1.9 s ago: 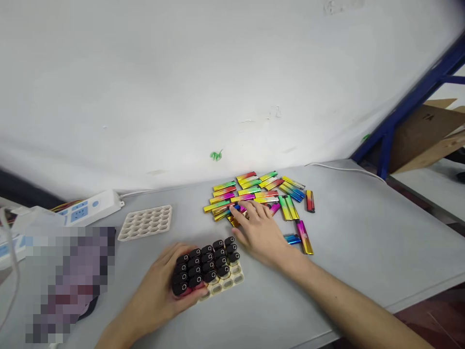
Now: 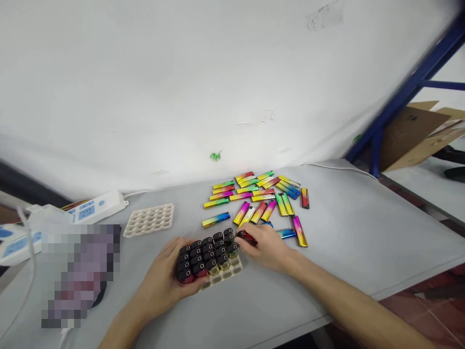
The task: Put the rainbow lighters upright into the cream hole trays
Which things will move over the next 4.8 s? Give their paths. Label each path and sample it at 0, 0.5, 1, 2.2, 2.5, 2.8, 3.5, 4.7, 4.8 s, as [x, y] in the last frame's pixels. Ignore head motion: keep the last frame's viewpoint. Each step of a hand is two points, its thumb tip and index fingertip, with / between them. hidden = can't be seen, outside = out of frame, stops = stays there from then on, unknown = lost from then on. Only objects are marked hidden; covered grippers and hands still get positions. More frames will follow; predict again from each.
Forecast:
red-gold rainbow lighter: [248, 238] [248, 237] [248, 232] [266, 220] [265, 221] [260, 220] [243, 246] [237, 253] [238, 253]
right hand: [235, 240]/[238, 243] [235, 239]/[237, 241] [244, 232]/[238, 238] [259, 204]/[265, 231] [259, 205]/[264, 231] [259, 201]/[252, 227] [243, 253]/[248, 241] [254, 208]/[259, 206] [254, 211]/[263, 201]

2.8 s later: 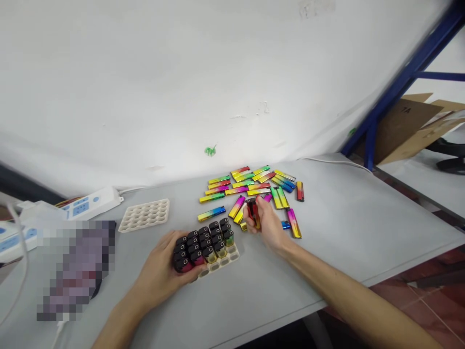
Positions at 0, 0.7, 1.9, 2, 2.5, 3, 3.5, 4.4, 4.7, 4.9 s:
cream hole tray filled with lighters: [206, 250] [207, 250] [207, 250] [207, 250] [207, 249] [207, 250] [213, 247] stops
green-gold rainbow lighter: [221, 250] [221, 250] [222, 251] [222, 251] [222, 249] [222, 250] [226, 244] stops
red-gold rainbow lighter: [254, 212] [237, 237] [232, 245] [233, 245] [233, 244] [233, 244] [237, 239] stops
red-gold rainbow lighter: [254, 205] [254, 205] [254, 205] [255, 205] [255, 204] [264, 200] [265, 205] [265, 205] [248, 216] [232, 258]
left hand: [202, 262]/[194, 241] [203, 262]/[196, 241] [202, 263]/[195, 242] [202, 263]/[195, 241] [203, 262]/[196, 242] [203, 262]/[195, 242] [208, 258]/[199, 239] [205, 271]/[195, 222] [205, 279]/[198, 224] [207, 283]/[200, 225]
right hand: [253, 195]/[246, 220] [237, 245]/[242, 233] [249, 202]/[254, 200] [249, 206]/[259, 196] [247, 206]/[258, 196] [259, 188]/[254, 198] [261, 193]/[267, 215] [266, 187]/[261, 211] [250, 216]/[251, 213] [232, 268]/[233, 254]

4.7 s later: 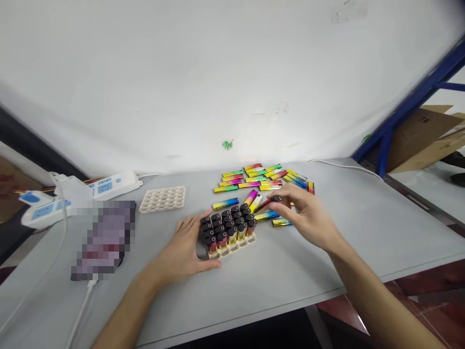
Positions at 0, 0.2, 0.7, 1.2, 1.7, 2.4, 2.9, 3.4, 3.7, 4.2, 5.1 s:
cream hole tray filled with lighters: [229, 233] [229, 232] [228, 230] [228, 231] [224, 227] [223, 227] [224, 226] [223, 227] [221, 230] [218, 235] [218, 235]
green-gold rainbow lighter: [241, 231] [242, 231] [242, 230] [241, 229] [237, 228] [236, 228] [236, 227] [235, 227] [233, 231] [229, 237] [231, 238]
red-gold rainbow lighter: [251, 227] [251, 225] [252, 223] [251, 226] [247, 226] [246, 226] [247, 225] [245, 225] [243, 229] [241, 236] [242, 237]
red-gold rainbow lighter: [267, 203] [255, 235] [214, 249] [213, 249] [208, 245] [208, 242] [209, 242] [208, 241] [204, 244] [201, 248] [202, 251]
left hand: [217, 261]/[213, 210] [219, 265]/[215, 211] [222, 262]/[218, 213] [218, 252]/[217, 223] [215, 249]/[210, 215] [217, 242]/[206, 207] [221, 244]/[208, 203] [219, 229]/[206, 200] [216, 233]/[207, 207] [216, 242]/[208, 212] [215, 242]/[208, 212]
right hand: [269, 203]/[268, 201] [255, 244]/[253, 234] [215, 258]/[217, 251] [243, 203]/[251, 214] [291, 178]/[289, 190] [291, 177]/[290, 190] [285, 180]/[288, 194] [298, 171]/[290, 185] [299, 171]/[291, 185] [293, 174]/[286, 188] [321, 165]/[297, 182]

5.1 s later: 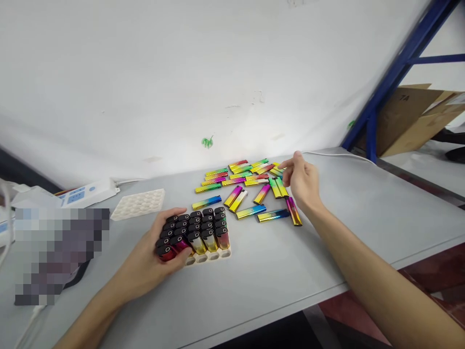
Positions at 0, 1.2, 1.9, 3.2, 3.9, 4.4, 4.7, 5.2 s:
red-gold rainbow lighter: [223, 238] [223, 246] [224, 246] [226, 245] [225, 246] [225, 244] [229, 232] [229, 219]
red-gold rainbow lighter: [166, 254] [163, 260] [165, 259] [167, 260] [166, 260] [167, 259] [176, 253] [181, 256]
green-gold rainbow lighter: [281, 186] [281, 186] [281, 187] [276, 175] [284, 174] [281, 175] [265, 180] [202, 248]
left hand: [189, 245]/[183, 212] [191, 253]/[185, 219] [192, 253]/[186, 219] [194, 250]/[187, 219] [193, 251]/[187, 220] [193, 250]/[187, 219] [200, 242]/[188, 214] [207, 267]/[180, 206]
right hand: [298, 147]/[279, 171] [321, 140]/[297, 161] [281, 178]/[286, 190] [271, 159]/[279, 170] [283, 158]/[287, 179] [281, 160]/[285, 180] [267, 163]/[264, 181] [196, 260]/[201, 246]

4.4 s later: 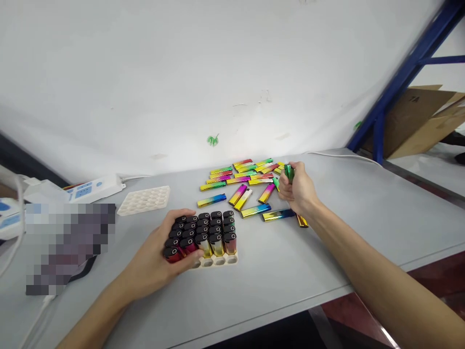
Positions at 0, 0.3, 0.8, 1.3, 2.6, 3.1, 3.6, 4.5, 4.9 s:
cream hole tray filled with lighters: [203, 239] [209, 231] stops
green-gold rainbow lighter: [217, 243] [223, 233] hidden hidden [224, 229] [224, 229] [224, 229] [224, 229] hidden
red-gold rainbow lighter: [230, 242] [235, 230] [235, 217] [236, 221] [236, 225] [235, 225] [236, 226] [235, 225] [235, 217]
red-gold rainbow lighter: [174, 255] [183, 250] stops
green-gold rainbow lighter: [288, 174] [273, 179] [208, 244] [198, 244] stops
green-gold rainbow lighter: [277, 183] [277, 183] [277, 183] [277, 183] [285, 174] [289, 173] [287, 174] [253, 221] [222, 241]
left hand: [199, 247]/[193, 216] [206, 239]/[194, 211] [213, 263]/[186, 203] [208, 249]/[190, 205] [205, 252]/[186, 201] [204, 247]/[188, 202] [204, 248]/[189, 202] [204, 247]/[189, 202] [210, 253]/[190, 203]
right hand: [287, 160]/[291, 180] [275, 162]/[271, 180] [204, 256]/[208, 243] [201, 243]/[219, 246] [283, 156]/[276, 172] [287, 159]/[290, 177] [285, 159]/[288, 177] [250, 215]/[261, 220] [219, 253]/[223, 237]

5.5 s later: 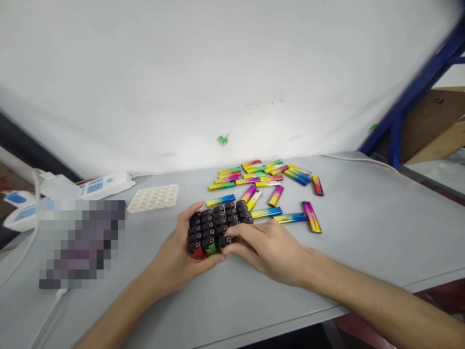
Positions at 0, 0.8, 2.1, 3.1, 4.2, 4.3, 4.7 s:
cream hole tray filled with lighters: [219, 229] [208, 228] [190, 223] stops
green-gold rainbow lighter: hidden [222, 232] [202, 226] stops
red-gold rainbow lighter: [247, 220] [235, 229] [213, 225] stops
red-gold rainbow lighter: [196, 251] [182, 246] [162, 234] stops
green-gold rainbow lighter: [211, 248] [195, 244] [173, 232] stops
green-gold rainbow lighter: [225, 243] [210, 241] [188, 233] stops
left hand: [219, 251]/[201, 204] [209, 246]/[193, 198] [197, 230]/[187, 199] [196, 232]/[187, 205] [190, 238]/[181, 201] stops
right hand: [225, 252]/[228, 237] [232, 249]/[251, 257] [233, 254]/[250, 262] [236, 251]/[252, 260] [235, 251]/[253, 259] stops

